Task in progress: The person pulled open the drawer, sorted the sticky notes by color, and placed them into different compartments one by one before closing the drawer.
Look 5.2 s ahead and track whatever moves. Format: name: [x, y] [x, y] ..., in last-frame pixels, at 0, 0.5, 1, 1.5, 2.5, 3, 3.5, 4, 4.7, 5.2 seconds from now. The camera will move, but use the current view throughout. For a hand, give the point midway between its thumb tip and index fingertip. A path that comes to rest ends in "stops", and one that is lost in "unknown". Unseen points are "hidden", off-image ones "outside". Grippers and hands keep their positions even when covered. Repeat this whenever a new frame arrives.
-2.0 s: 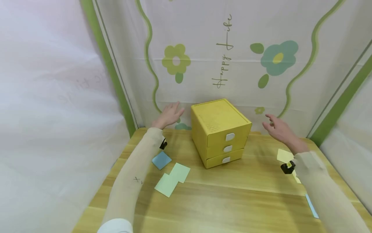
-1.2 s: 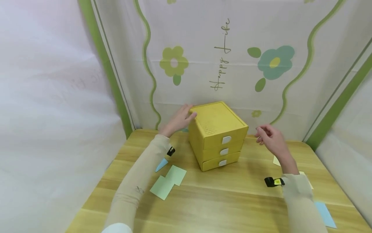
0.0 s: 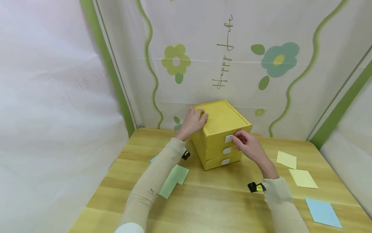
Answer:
yellow drawer with white handle: [228, 138] [228, 138] [229, 138] [229, 139] [229, 139] [230, 140] [230, 141] [231, 142] [232, 144] [234, 147]
right hand: [234, 140] [232, 139] [233, 139] [233, 139] [234, 140] [235, 142] [237, 144] [239, 147] [242, 152] [247, 157]

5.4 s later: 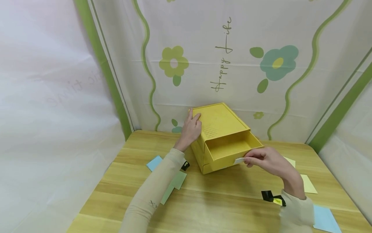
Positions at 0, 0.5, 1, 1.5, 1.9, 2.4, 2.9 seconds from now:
right hand: [247, 162] [250, 166] [251, 168] [255, 167] [273, 160] [278, 152] [281, 149]

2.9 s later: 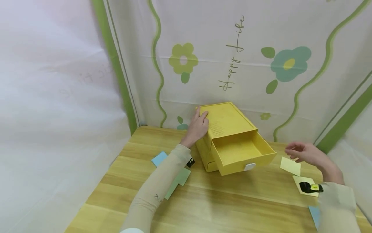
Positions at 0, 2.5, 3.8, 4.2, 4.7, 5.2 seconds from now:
yellow sticky note: [291, 166] [293, 167] hidden [298, 158] [296, 148] [293, 138]
right hand: [289, 151] [293, 165] unknown

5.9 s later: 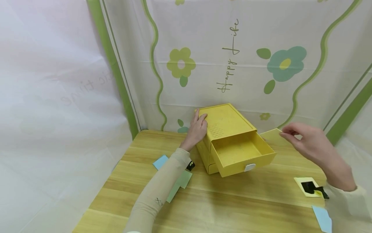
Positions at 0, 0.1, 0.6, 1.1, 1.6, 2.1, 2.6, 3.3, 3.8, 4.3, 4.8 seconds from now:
yellow sticky note: [273, 137] [271, 137] [262, 138] [247, 145] [235, 145] [230, 145] [228, 149] [226, 152] [228, 156] stops
right hand: [284, 137] [283, 138] [272, 140] [255, 147] [243, 147] [234, 148] [231, 151] [230, 158] [229, 157] [231, 153] [235, 150]

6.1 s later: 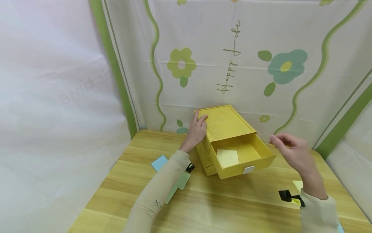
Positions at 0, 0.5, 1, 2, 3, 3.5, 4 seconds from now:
yellow sticky note: [298, 186] [298, 186] [298, 186] [298, 186] [298, 186] [305, 188] [307, 189]
right hand: [273, 142] [287, 145] [293, 150] [305, 158] unknown

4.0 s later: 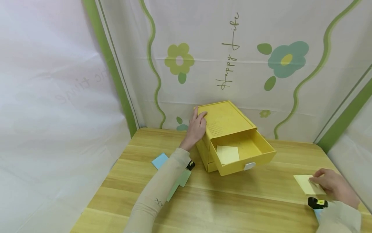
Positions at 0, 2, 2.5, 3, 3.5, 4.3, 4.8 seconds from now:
yellow sticky note: [309, 184] [302, 180] [306, 165] [306, 152] [304, 140] [287, 132] [272, 135]
right hand: [315, 181] [314, 177] [317, 164] [320, 152] [321, 140] [303, 132] [285, 135]

